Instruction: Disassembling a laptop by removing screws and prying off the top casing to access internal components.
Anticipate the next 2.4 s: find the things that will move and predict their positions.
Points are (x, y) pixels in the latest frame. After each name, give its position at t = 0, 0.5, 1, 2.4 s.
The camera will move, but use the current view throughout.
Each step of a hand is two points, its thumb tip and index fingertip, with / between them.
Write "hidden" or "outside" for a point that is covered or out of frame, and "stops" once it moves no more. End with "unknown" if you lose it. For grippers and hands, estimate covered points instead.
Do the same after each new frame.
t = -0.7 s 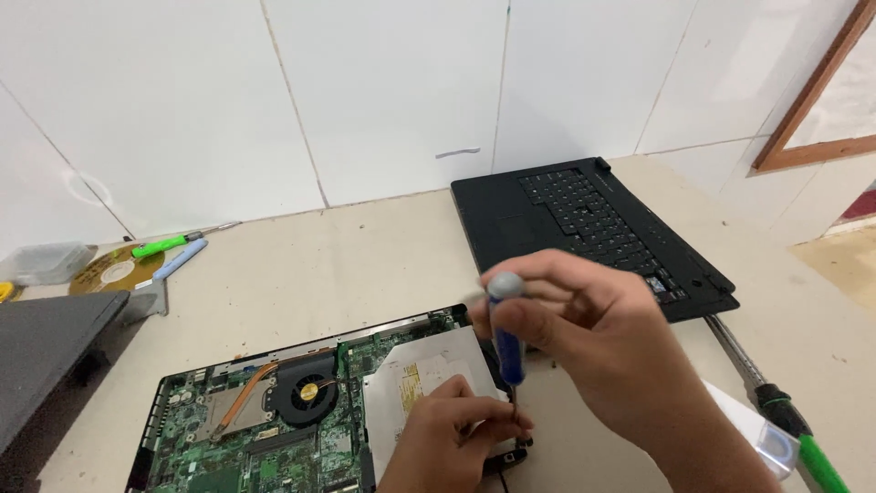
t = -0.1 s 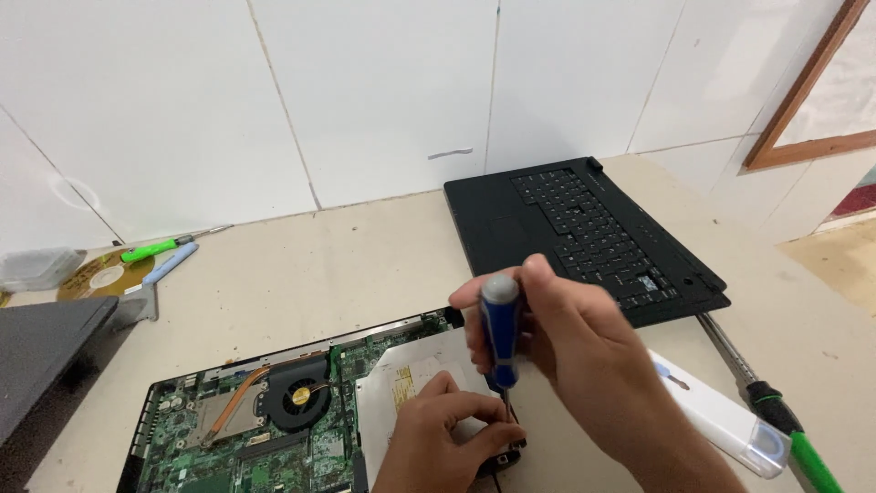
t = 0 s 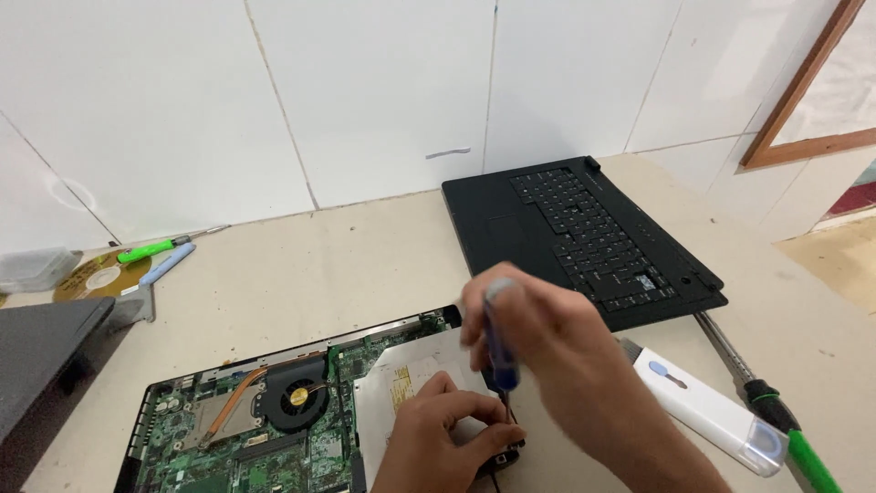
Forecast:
blue-handled screwdriver: (502, 356) (529, 341) (534, 343) (620, 320)
right hand: (507, 274)/(471, 329) (546, 251)/(499, 295) (563, 237)/(525, 315) (662, 211)/(655, 243)

